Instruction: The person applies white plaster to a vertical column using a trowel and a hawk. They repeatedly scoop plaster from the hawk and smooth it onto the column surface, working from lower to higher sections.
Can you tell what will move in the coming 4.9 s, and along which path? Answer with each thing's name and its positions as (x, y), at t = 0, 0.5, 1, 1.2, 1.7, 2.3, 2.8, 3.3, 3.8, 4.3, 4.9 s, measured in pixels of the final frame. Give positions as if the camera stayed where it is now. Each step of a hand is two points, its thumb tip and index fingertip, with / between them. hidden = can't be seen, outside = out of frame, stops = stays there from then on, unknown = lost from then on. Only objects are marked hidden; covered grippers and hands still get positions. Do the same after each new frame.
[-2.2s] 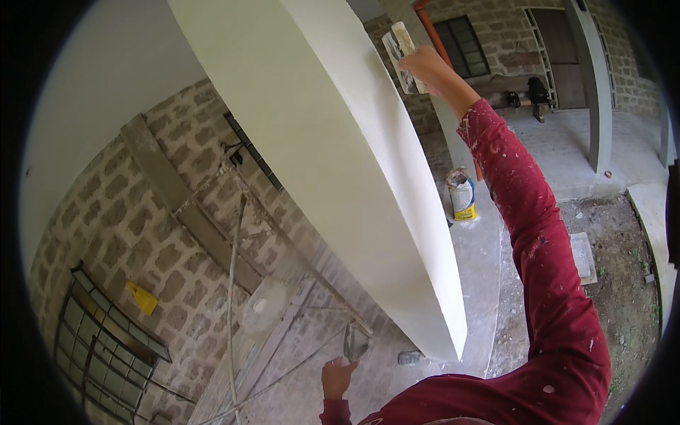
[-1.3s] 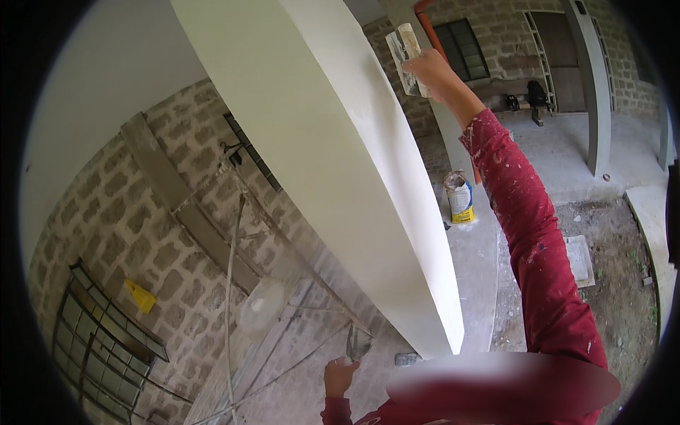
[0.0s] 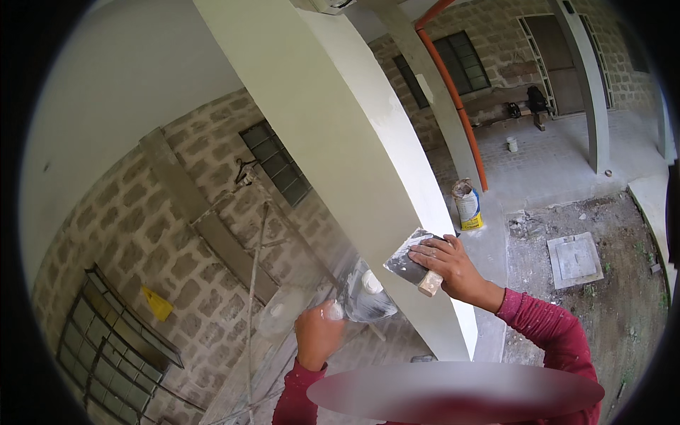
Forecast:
rectangular scraper with wooden grip: (416, 261) (405, 309) (454, 139) (407, 61) (378, 55) (410, 78) (372, 93) (389, 51) (345, 55) (404, 89) (380, 253)
metal putty knife with plaster: (363, 295) (344, 292) (354, 305) (376, 306) (367, 346) (379, 335) (370, 356) (374, 345) (375, 357) (386, 356) (367, 292)
left hand: (347, 314)/(336, 311) (329, 315)/(319, 313) (344, 325)/(336, 318) (369, 327)/(362, 320) (372, 363)/(366, 367) (381, 352)/(372, 354) (375, 371)/(367, 378) (376, 363)/(370, 366) (379, 375)/(372, 377) (390, 376)/(379, 379) (357, 311)/(348, 302)
right hand: (432, 271)/(408, 254) (418, 320)/(397, 308) (452, 169)/(445, 159) (403, 70)/(405, 69) (368, 58)/(374, 60) (403, 82)/(407, 82) (377, 113)/(385, 116) (382, 53)/(388, 55) (346, 58)/(354, 59) (402, 93)/(405, 94) (399, 261)/(367, 240)

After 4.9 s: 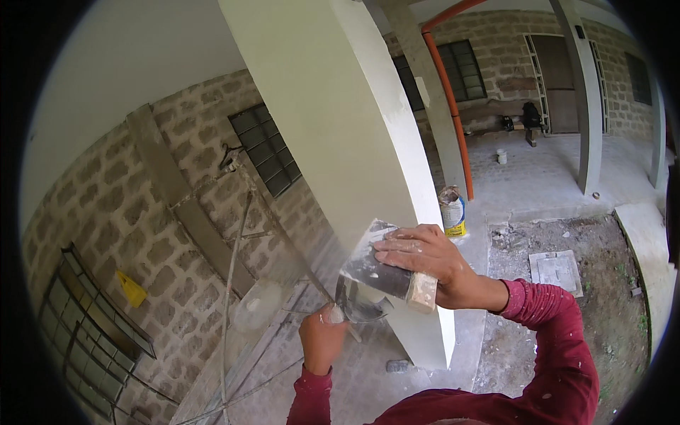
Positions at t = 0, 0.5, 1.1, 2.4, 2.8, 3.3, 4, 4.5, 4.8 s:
rectangular scraper with wooden grip: (390, 268) (473, 229) (523, 410) (523, 311) (500, 299) (454, 230) (404, 125) (379, 80) (351, 36)
metal putty knife with plaster: (359, 302) (365, 306) (386, 401) hidden hidden hidden hidden hidden hidden
left hand: (348, 321)/(338, 312) (352, 327)/(347, 316) (384, 412)/(376, 414) (426, 380)/(417, 385) (422, 365)/(408, 375) (433, 389)/(423, 405) (498, 365)/(499, 383) (504, 376)/(507, 394) (505, 379)/(509, 394)
right hand: (408, 277)/(380, 253) (474, 251)/(470, 231) (515, 416)/(515, 417) (518, 310)/(519, 309) (503, 306)/(503, 299) (457, 233)/(453, 229) (405, 136)/(405, 120) (379, 90)/(379, 72) (352, 45)/(349, 35)

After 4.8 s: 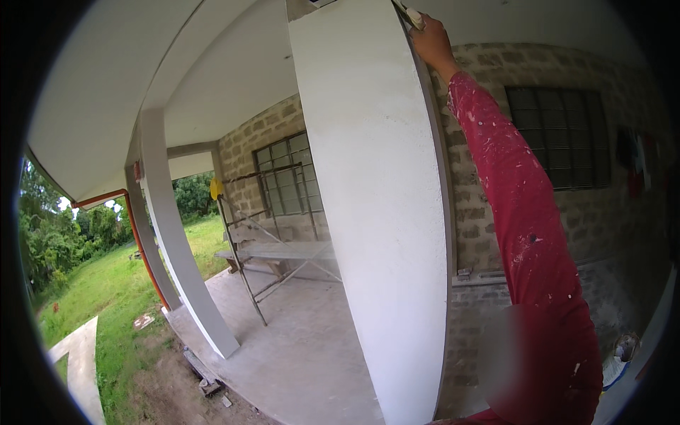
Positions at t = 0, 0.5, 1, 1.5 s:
rectangular scraper with wooden grip: (408, 16) (483, 96) (440, 413) (362, 418)
metal putty knife with plaster: hidden outside (398, 414) (335, 424)
left hand: (264, 402)/(249, 399) outside outside/(372, 417) outside/(304, 423)
right hand: (410, 28)/(411, 15) (501, 102)/(489, 84) (438, 396)/(432, 398) outside/(364, 417)

